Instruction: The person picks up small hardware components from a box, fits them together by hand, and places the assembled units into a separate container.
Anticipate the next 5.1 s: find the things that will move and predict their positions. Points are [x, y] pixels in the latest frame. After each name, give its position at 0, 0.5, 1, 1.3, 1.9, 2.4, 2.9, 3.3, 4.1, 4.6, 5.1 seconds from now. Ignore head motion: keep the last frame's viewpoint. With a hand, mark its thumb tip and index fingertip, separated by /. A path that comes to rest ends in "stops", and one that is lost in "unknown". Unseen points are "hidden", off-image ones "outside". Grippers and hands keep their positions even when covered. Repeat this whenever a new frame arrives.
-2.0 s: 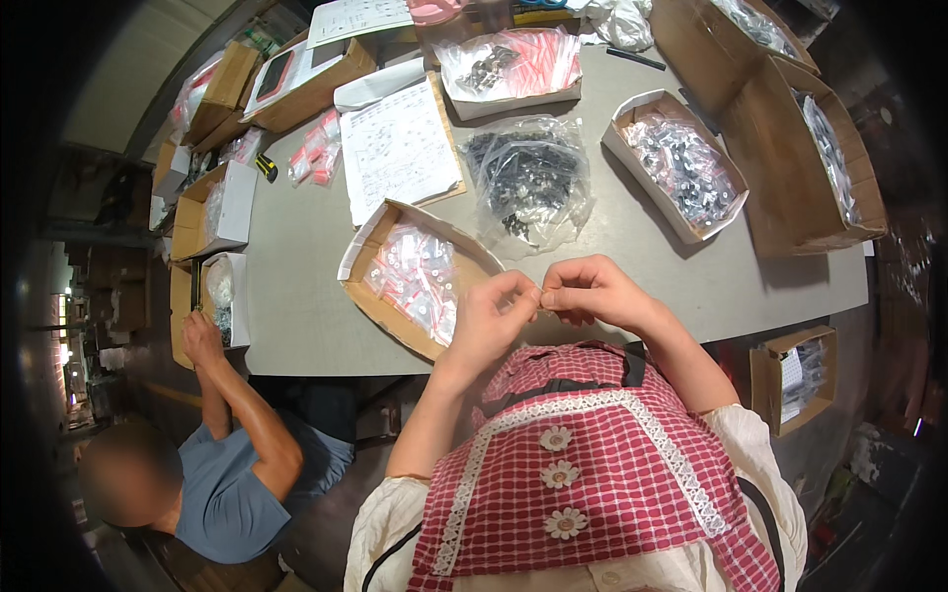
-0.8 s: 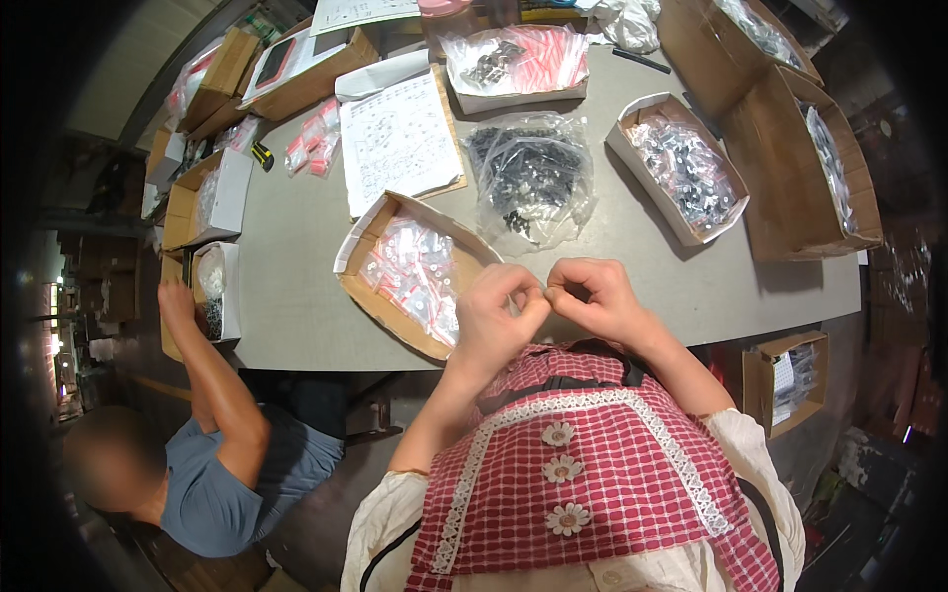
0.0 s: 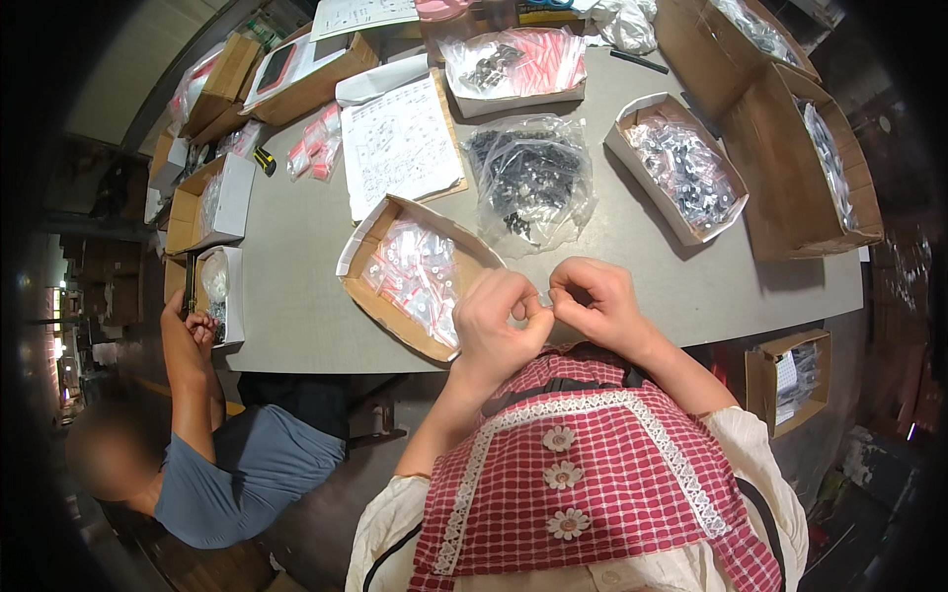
small clear zip bag: [547, 302] [548, 285] [540, 293] [545, 290] [546, 313] [535, 309] [539, 311] [541, 301] [552, 283] [553, 279] [529, 280]
small black screw: hidden hidden hidden hidden hidden hidden hidden hidden [576, 232] [549, 273] [532, 281]
left hand: [530, 296]/[527, 302] [549, 296]/[545, 263] [554, 309]/[545, 290] [532, 289]/[541, 282] [567, 333]/[569, 304] [552, 325]/[554, 302] [554, 331]/[563, 299] [556, 314]/[554, 291] [568, 294]/[559, 270] [564, 291]/[550, 259] [543, 288]/[530, 262]
right hand: [554, 296]/[557, 290] [555, 279]/[562, 282] [562, 305]/[563, 293] [561, 296]/[561, 282] [576, 316]/[562, 311] [575, 322]/[546, 308] [572, 311]/[550, 305] [534, 230]/[532, 212] [586, 229]/[575, 225] [580, 276]/[557, 256] [565, 249]/[568, 240]

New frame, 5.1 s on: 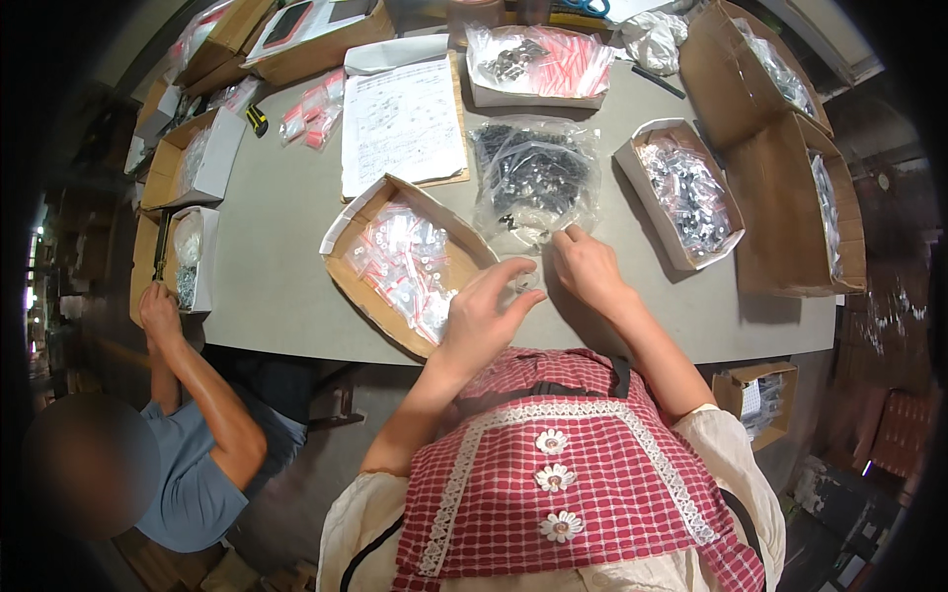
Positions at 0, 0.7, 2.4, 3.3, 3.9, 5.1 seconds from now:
small clear zip bag: [523, 284] [534, 297] [541, 303] hidden hidden hidden
left hand: [536, 295]/[527, 267] [539, 293]/[544, 267] [538, 287]/[534, 293] [463, 244]/[446, 233] [434, 246]/[417, 241] [544, 275]/[527, 273]
right hand: [557, 256]/[561, 247] [550, 302]/[548, 292] [550, 293]/[549, 294] [647, 232]/[638, 226] [533, 260]/[528, 253] [543, 288]/[559, 286]

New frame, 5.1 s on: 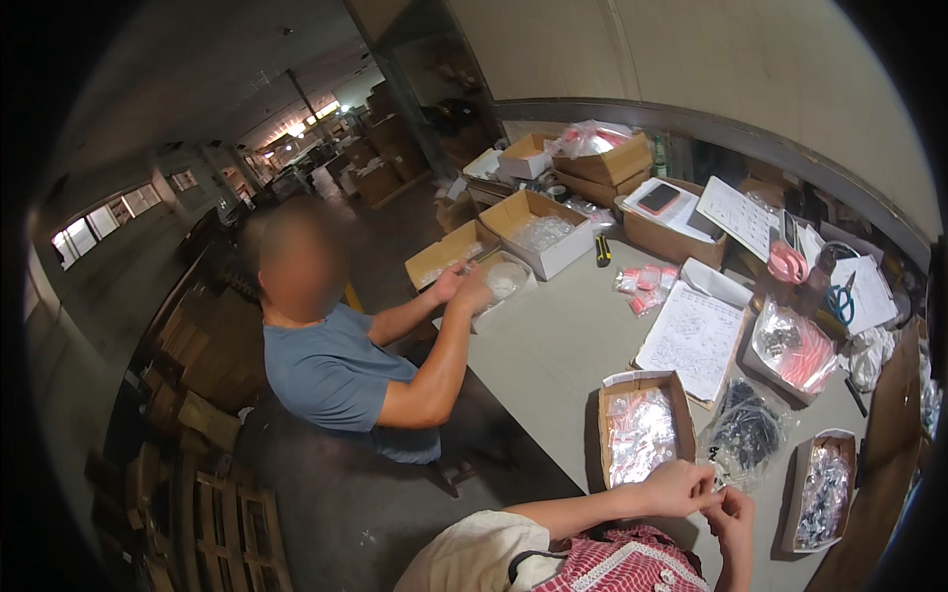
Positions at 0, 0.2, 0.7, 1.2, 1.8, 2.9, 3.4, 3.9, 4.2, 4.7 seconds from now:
small clear zip bag: [717, 485] [715, 496] [712, 498] [696, 486] [697, 498] [698, 491] [701, 497] [716, 506] [719, 508] [726, 540]
small black screw: hidden hidden hidden [716, 473] [729, 492] [697, 492] hidden hidden hidden hidden
left hand: [712, 494]/[702, 488] [710, 502]/[699, 506] [702, 506]/[715, 485] [694, 498]/[701, 476] [695, 509]/[705, 488] [697, 504]/[704, 481] [697, 505]/[713, 484] [714, 485]/[719, 476] [729, 491]/[723, 495] [736, 521]/[729, 524]
right hand: [702, 505]/[711, 509] [704, 514]/[711, 521] [712, 505]/[716, 511] [717, 481]/[722, 477] [730, 496]/[731, 490] [718, 490]/[723, 484] [706, 507]/[710, 497] [743, 499]/[736, 498] [743, 502]/[739, 498] [739, 529]/[734, 535]

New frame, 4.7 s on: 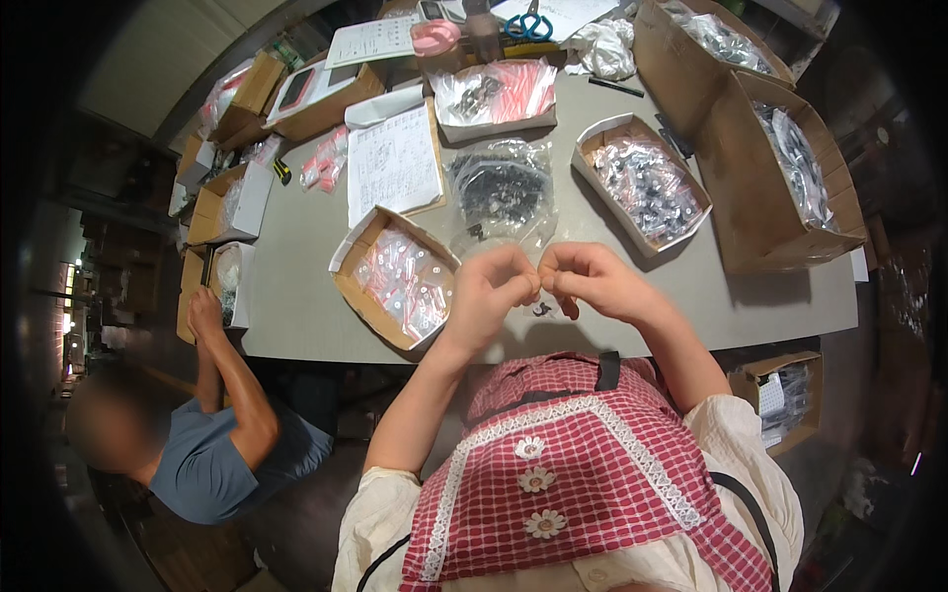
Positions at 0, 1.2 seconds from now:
small clear zip bag: [542, 300] [271, 123]
left hand: [531, 277]/[529, 284] [311, 113]/[293, 115]

